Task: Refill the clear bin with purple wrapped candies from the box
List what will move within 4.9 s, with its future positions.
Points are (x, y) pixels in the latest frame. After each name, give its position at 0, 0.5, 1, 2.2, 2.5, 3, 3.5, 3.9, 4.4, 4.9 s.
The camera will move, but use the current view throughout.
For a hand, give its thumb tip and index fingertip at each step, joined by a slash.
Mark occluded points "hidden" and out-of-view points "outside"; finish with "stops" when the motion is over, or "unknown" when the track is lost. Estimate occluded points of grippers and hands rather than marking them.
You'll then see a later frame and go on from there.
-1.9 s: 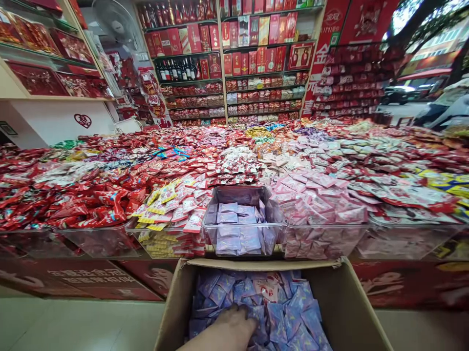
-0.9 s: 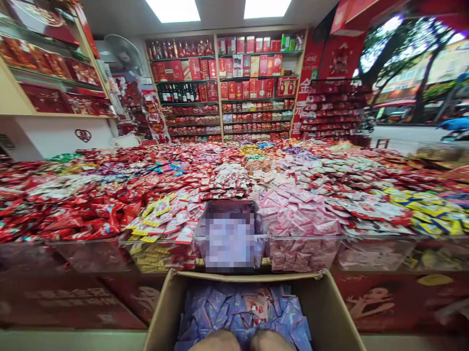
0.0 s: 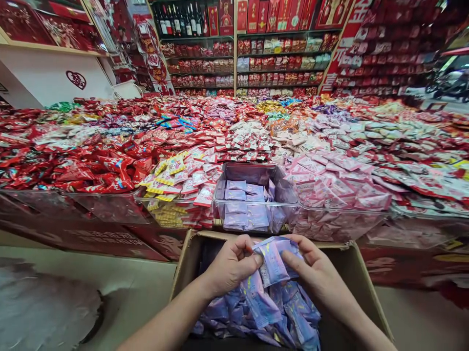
purple wrapped candies: (273, 261) (282, 270) (266, 257) (270, 255) (259, 244) (257, 253) hidden hidden hidden hidden
left hand: (267, 258)/(253, 256) (272, 293)/(279, 259) (261, 244)/(268, 253) (273, 265)/(262, 267) (256, 242)/(249, 254) (242, 239)/(245, 235) (249, 255)/(256, 252) (252, 262)/(262, 257) (255, 264)/(264, 259) (257, 267)/(267, 264)
right hand: (286, 249)/(282, 239) (273, 272)/(278, 265) (278, 250)/(279, 259) (279, 256)/(275, 253) (271, 238)/(270, 232) (266, 246)/(263, 246) (263, 179)/(262, 178) (274, 188)/(271, 188) (264, 187)/(263, 183) (267, 190)/(260, 187)

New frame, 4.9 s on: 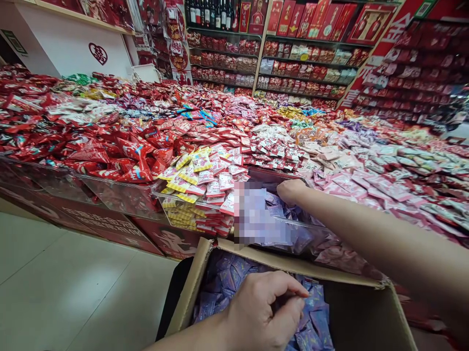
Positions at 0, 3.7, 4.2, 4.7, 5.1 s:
right hand: (292, 203)/(283, 196) (279, 213)/(273, 210) (299, 345)/(289, 324) (279, 311)/(264, 279) (312, 298)/(307, 299)

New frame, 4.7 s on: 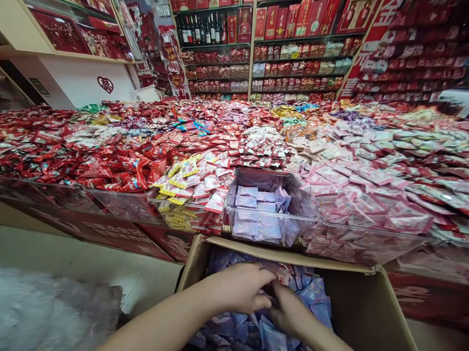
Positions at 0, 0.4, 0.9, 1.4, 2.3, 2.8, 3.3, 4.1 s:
purple wrapped candy: hidden (278, 277) (290, 265) (287, 257) (261, 195) (260, 194) (237, 207) (239, 223)
left hand: (270, 310)/(278, 284) (289, 298)/(287, 265) (279, 249)/(283, 249) (277, 260)/(271, 231) (274, 301)/(284, 296) (271, 300)/(279, 296) (246, 237)/(240, 207) (230, 214)/(236, 209)
right hand: (271, 304)/(257, 275) (291, 285)/(289, 289) (309, 282)/(301, 273) (302, 264)/(296, 246) (264, 201)/(264, 195) (266, 193)/(265, 191) (237, 206)/(247, 209) (247, 229)/(250, 225)

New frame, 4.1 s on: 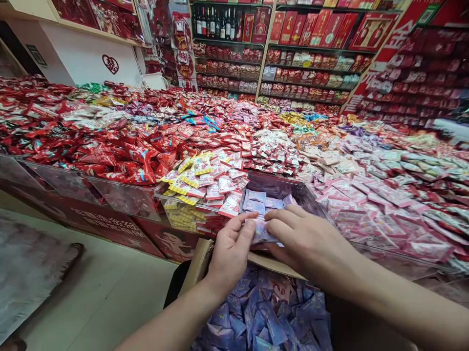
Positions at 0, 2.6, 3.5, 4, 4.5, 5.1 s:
purple wrapped candy: hidden (317, 282) (291, 251) (294, 254) (296, 253) (295, 258)
left hand: (253, 221)/(256, 215) (318, 298)/(311, 258) (297, 246)/(299, 253) (296, 245)/(298, 251) (301, 246)/(291, 241) (306, 252)/(297, 242)
right hand: (272, 239)/(273, 235) (329, 301)/(324, 303) (302, 251)/(299, 256) (306, 248)/(305, 254) (306, 250)/(303, 252) (302, 260)/(301, 242)

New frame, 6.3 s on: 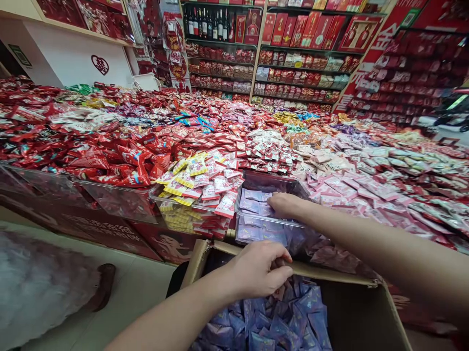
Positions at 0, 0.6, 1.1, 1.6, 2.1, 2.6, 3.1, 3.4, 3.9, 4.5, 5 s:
purple wrapped candy: hidden hidden hidden hidden hidden hidden (299, 312) (338, 266) (328, 250) (321, 218) hidden
left hand: (290, 270)/(293, 267) (291, 271)/(294, 267) (290, 273)/(294, 266) (290, 272)/(293, 267) (290, 270)/(294, 266) (291, 268)/(293, 264) (289, 263)/(292, 258) (344, 298)/(335, 261) (340, 249)/(329, 256) (270, 245)/(272, 249) (253, 271)/(263, 269)
right hand: (277, 215)/(272, 209) (258, 217)/(253, 213) (251, 211)/(251, 207) (267, 219)/(266, 208) (303, 269)/(304, 275) unknown

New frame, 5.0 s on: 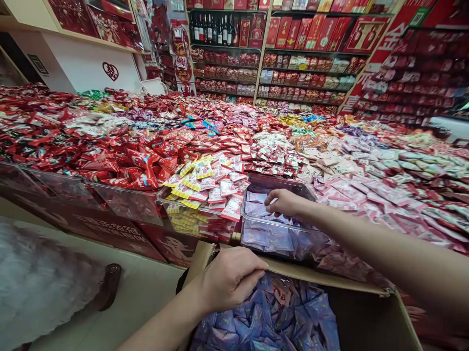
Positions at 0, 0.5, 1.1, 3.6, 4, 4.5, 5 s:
purple wrapped candies: hidden hidden hidden hidden outside (333, 293) (328, 285)
left hand: (261, 275)/(271, 274) (261, 274)/(271, 271) (260, 274)/(271, 272) (343, 320)/(352, 324) (332, 325)/(340, 289) (341, 332)/(341, 268) (316, 314)/(326, 266)
right hand: (267, 212)/(265, 206) (264, 225)/(264, 218) (269, 220)/(267, 217) (258, 345)/(240, 325) (299, 340)/(286, 338) (343, 311)/(324, 282) (337, 295)/(339, 260)

